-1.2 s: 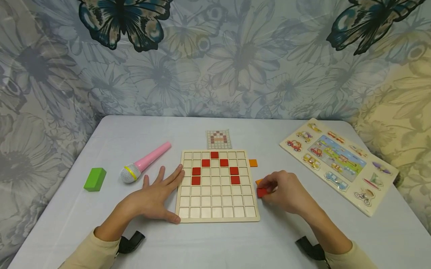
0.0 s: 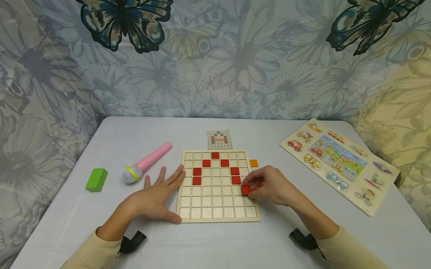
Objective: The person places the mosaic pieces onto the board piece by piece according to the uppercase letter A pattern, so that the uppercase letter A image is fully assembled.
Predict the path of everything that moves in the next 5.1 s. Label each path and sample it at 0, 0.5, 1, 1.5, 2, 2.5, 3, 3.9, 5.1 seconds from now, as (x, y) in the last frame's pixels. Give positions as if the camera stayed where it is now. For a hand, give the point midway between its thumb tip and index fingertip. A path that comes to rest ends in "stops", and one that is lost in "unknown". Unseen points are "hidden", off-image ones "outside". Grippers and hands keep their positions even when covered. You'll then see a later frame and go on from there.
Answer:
red square mosaic tile: (246, 191) (240, 190) stops
right hand: (252, 193) (247, 192) (245, 192) (245, 192) (244, 192) (247, 191) (258, 191) (284, 189) (290, 196)

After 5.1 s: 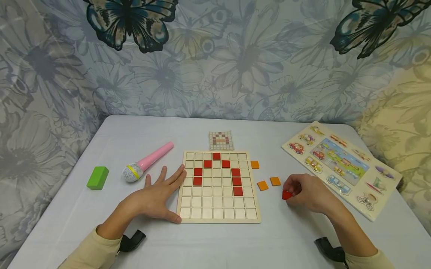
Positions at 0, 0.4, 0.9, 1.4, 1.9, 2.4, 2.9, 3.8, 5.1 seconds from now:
red square mosaic tile: (287, 195) (286, 195) (282, 193) (277, 192) (268, 190) (256, 189) (244, 187) (225, 188) (199, 190)
right hand: (291, 198) (292, 198) (289, 196) (284, 195) (274, 192) (261, 191) (249, 190) (230, 191) (206, 193)

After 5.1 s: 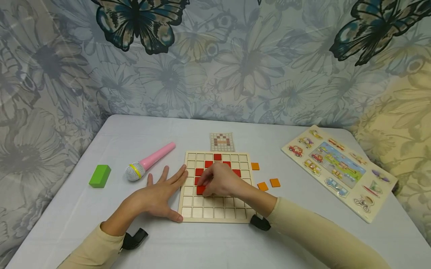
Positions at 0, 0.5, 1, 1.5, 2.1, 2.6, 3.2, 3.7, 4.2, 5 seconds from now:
right hand: (208, 192) (205, 192) (205, 193) (206, 194) (215, 191) (233, 181) (257, 164) (262, 164) (263, 167) (263, 169)

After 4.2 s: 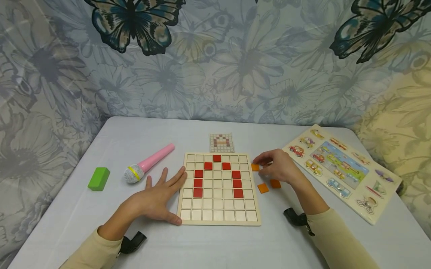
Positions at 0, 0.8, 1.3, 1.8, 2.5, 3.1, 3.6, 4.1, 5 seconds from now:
orange square mosaic tile: (255, 167) (256, 168) (256, 167) (256, 167) (245, 170) (232, 175) (223, 178) (214, 181) (208, 182)
right hand: (263, 168) (263, 170) (262, 168) (262, 168) (251, 171) (239, 177) (229, 180) (220, 184) (214, 185)

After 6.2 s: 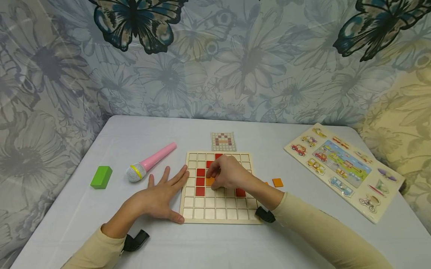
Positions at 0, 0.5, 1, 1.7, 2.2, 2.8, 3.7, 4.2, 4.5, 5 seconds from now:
right hand: (216, 185) (218, 184) (229, 182) (250, 179) (269, 178) (280, 182) (284, 185) (283, 184) (282, 183) (281, 180)

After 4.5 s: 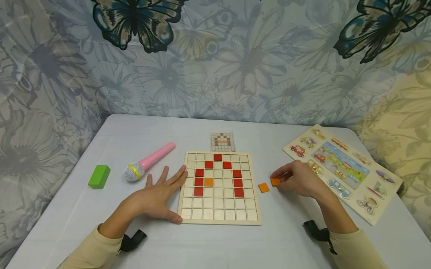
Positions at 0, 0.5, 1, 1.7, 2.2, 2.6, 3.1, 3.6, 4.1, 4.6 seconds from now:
orange square mosaic tile: (275, 182) (275, 179) (269, 178) (256, 177) (245, 177) (236, 179) (227, 181) (222, 182) stops
right hand: (281, 184) (280, 181) (274, 179) (259, 178) (249, 179) (240, 181) (232, 183) (228, 185) (225, 185) (224, 185)

